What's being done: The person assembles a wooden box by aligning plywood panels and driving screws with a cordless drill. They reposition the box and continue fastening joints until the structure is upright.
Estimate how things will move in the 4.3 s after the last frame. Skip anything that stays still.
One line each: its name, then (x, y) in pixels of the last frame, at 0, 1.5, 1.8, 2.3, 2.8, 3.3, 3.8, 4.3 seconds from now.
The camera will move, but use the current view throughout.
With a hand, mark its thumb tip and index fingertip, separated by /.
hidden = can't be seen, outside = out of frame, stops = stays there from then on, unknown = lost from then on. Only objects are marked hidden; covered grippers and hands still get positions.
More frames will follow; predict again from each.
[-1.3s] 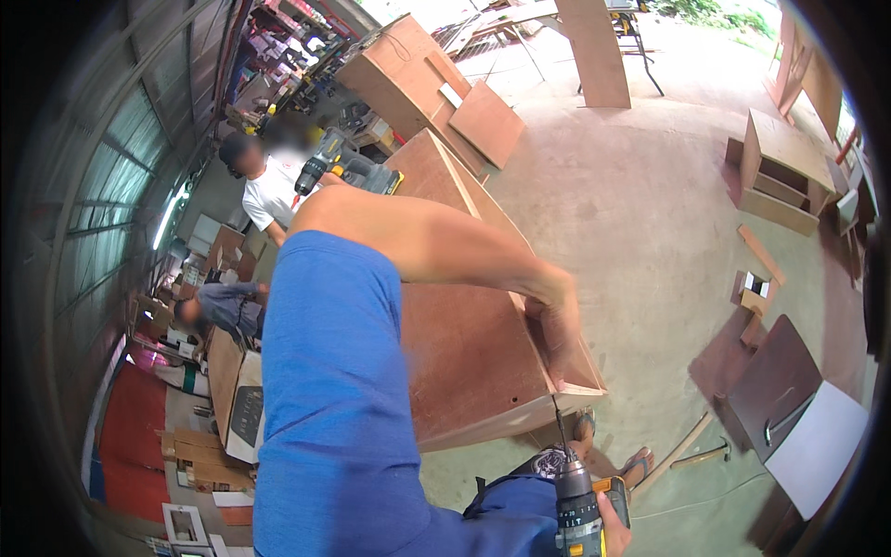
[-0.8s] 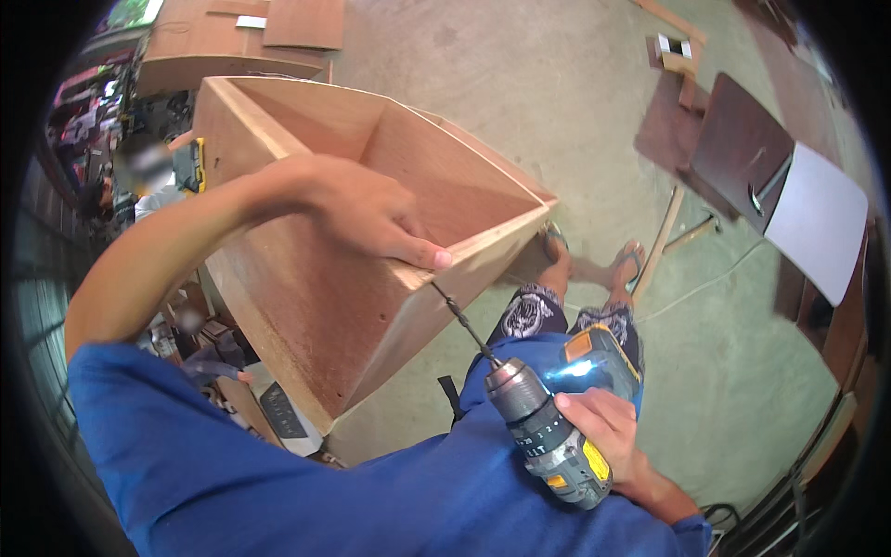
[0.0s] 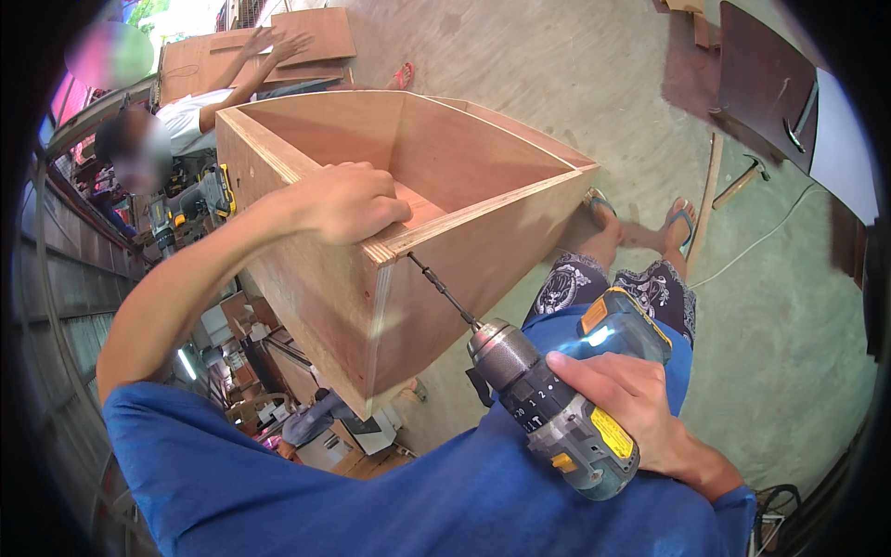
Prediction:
cordless drill with long dark drill bit: (564, 404) (568, 396) (564, 392) (559, 382) (562, 370) (563, 368) (613, 371) (685, 348)
left hand: (403, 206)/(380, 225) (392, 209)/(370, 227) (388, 212)/(382, 228) (391, 210)/(381, 226) (396, 215)/(378, 232) (398, 217)/(373, 233) (394, 213)/(375, 239) (426, 250)/(377, 262)
right hand: (554, 428)/(551, 357) (565, 408)/(550, 342) (564, 402)/(544, 340) (563, 387)/(541, 326) (564, 378)/(538, 317) (566, 379)/(532, 324) (611, 373)/(596, 322) (677, 349)/(692, 296)

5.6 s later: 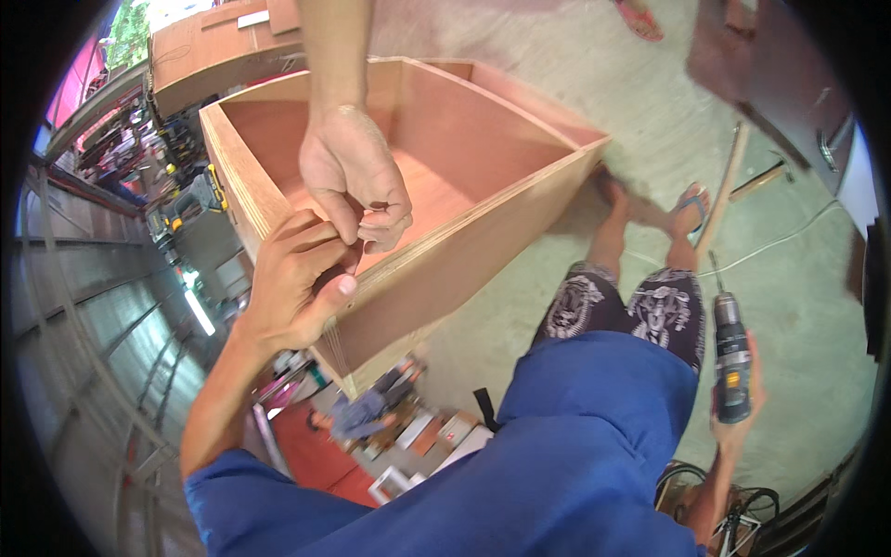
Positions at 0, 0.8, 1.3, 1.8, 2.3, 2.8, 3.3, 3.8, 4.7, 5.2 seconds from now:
cordless drill with long dark drill bit: (732, 365) (728, 304) (722, 270) (607, 412) (506, 410) (494, 408) (482, 413) (481, 415) (642, 404) (651, 165)
left hand: (358, 282)/(344, 269) (360, 295)/(336, 282) (342, 290)/(337, 286) (289, 271)/(318, 267) (266, 242)/(314, 252) (274, 235)/(320, 246) (327, 244)/(318, 246) (318, 263)/(317, 254) (372, 316)/(349, 294) (357, 318)/(338, 305)

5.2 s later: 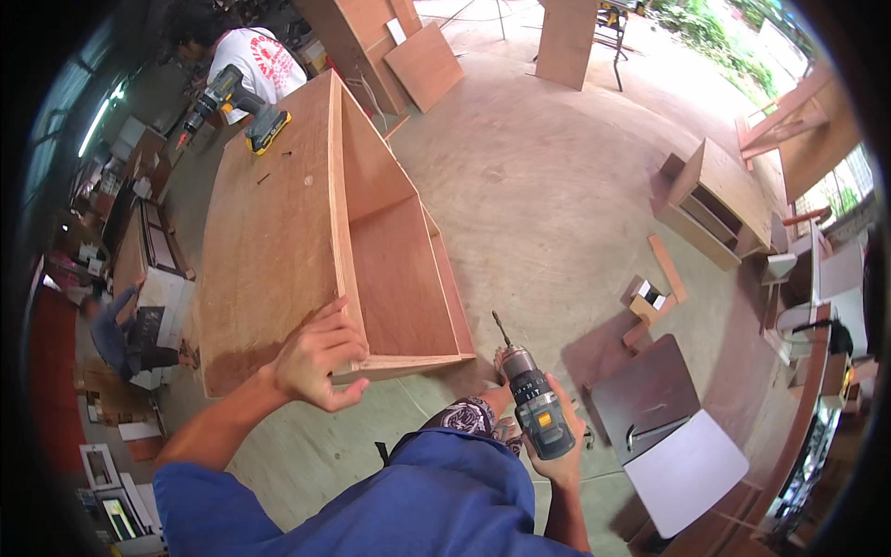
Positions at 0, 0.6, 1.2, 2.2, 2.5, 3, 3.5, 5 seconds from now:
cordless drill with long dark drill bit: (537, 408) (593, 317) (581, 160) (416, 32) (366, 27) (326, 18) (244, 79) (230, 200)
left hand: (360, 380)/(355, 364) (368, 382)/(363, 355) (387, 196)/(374, 197) (353, 215)/(339, 224) (366, 308)/(365, 281) (355, 309)/(326, 315) (367, 346)/(325, 352) (349, 231)/(331, 254)
right hand: (522, 427)/(548, 377) (596, 340)/(594, 299) (597, 182)/(581, 162) (431, 52)/(400, 42) (391, 35)/(357, 47) (344, 10)/(327, 31) (235, 83)/(208, 98) (245, 94)/(226, 99)

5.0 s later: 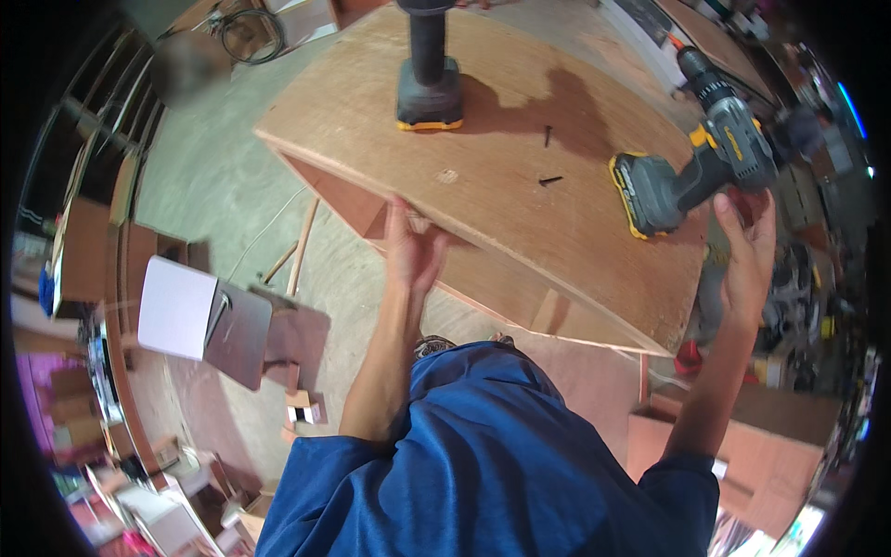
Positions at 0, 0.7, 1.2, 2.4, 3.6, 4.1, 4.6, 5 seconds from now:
cordless drill with long dark drill bit: (429, 56) (429, 56) (427, 30) (533, 66) stops
Lotus cordless drill with orange driver bit: (699, 164) (689, 158) (795, 270) (643, 119) (647, 221) (582, 185) (580, 178) (574, 174)
left hand: (385, 197)/(417, 172) (574, 306)/(568, 290) (466, 55)/(446, 34) (320, 188)/(318, 190) (469, 223)/(479, 197) (466, 223)/(480, 202) (461, 216)/(474, 203) (460, 211)/(469, 207)
right hand: (721, 195)/(744, 172) (684, 134)/(691, 107) (797, 284)/(804, 218) (666, 163)/(654, 131) (628, 253)/(641, 251) (570, 209)/(594, 211) (564, 197)/(581, 204) (568, 206)/(585, 207)

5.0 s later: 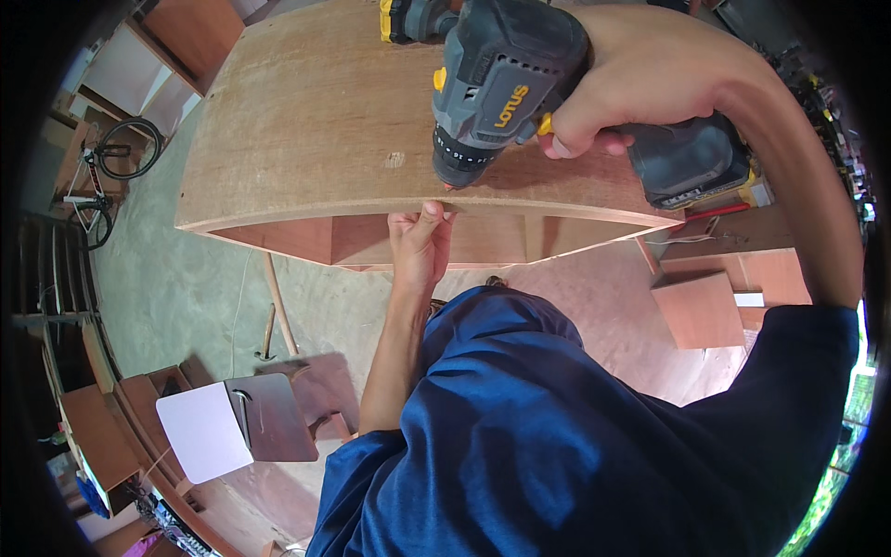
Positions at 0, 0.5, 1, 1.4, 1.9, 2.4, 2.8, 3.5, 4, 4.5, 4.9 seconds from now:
Lotus cordless drill with orange driver bit: (557, 109) (566, 113) (644, 22) (655, 35) outside (636, 34) (587, 108) (749, 171) (710, 123) (691, 116) (694, 112)
black screw: (499, 120) (499, 120) (499, 120) (499, 120) (499, 120) (499, 120) (499, 120) (499, 120) (499, 120) (485, 118) (418, 224)
left hand: (427, 195)/(432, 187) (393, 224)/(426, 212) (379, 248)/(396, 204) (481, 307)/(489, 290) (507, 319)/(507, 308) (523, 320)/(518, 311) (481, 272)/(474, 256) (355, 181)/(362, 162) (367, 180)/(345, 185) (476, 111)/(468, 108) (461, 99)/(454, 85)
right hand: (576, 145)/(585, 138) (578, 156)/(547, 113) (674, 7)/outside (685, 56)/outside (692, 10)/outside (642, 50)/outside (569, 85)/(530, 44) (745, 164)/(754, 120) (705, 119)/(708, 83) (678, 143)/(674, 104) (687, 136)/(682, 97)

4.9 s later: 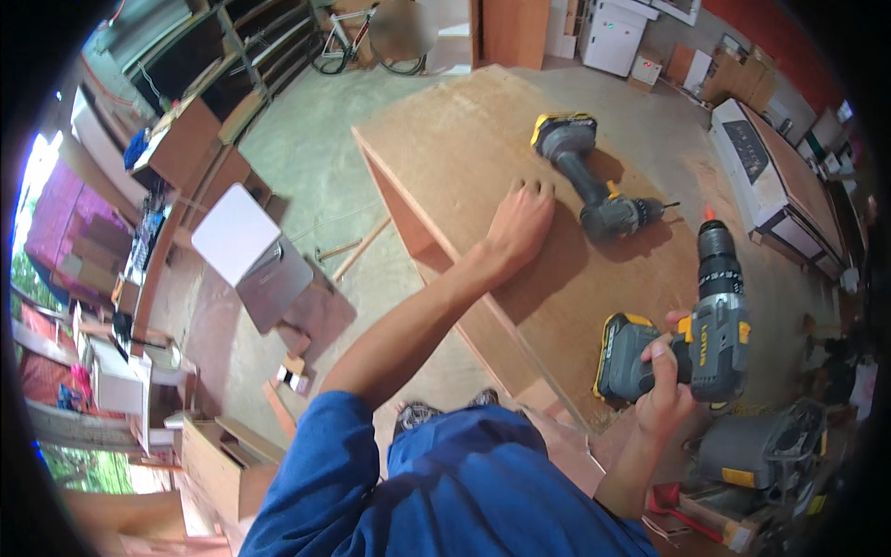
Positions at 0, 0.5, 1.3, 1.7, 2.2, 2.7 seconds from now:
cordless drill with long dark drill bit: (590, 181) (590, 181) (590, 181) (590, 181) (590, 181) (571, 181)
Lotus cordless drill with orange driver bit: (685, 334) (691, 343) (339, 399) (304, 401) (325, 450) (362, 525)
black screw: (432, 233) (321, 251) hidden hidden hidden hidden
left hand: (540, 208)/(545, 197) (327, 261)/(331, 255) (267, 347)/(300, 362) (280, 377)/(286, 378) (340, 433)/(330, 434) (366, 511)/(364, 517)
right hand: (659, 347)/(686, 316) (670, 343)/(693, 293) (338, 427)/(342, 392) (335, 414)/(320, 372) (600, 206)/(606, 184) (585, 210)/(575, 176)

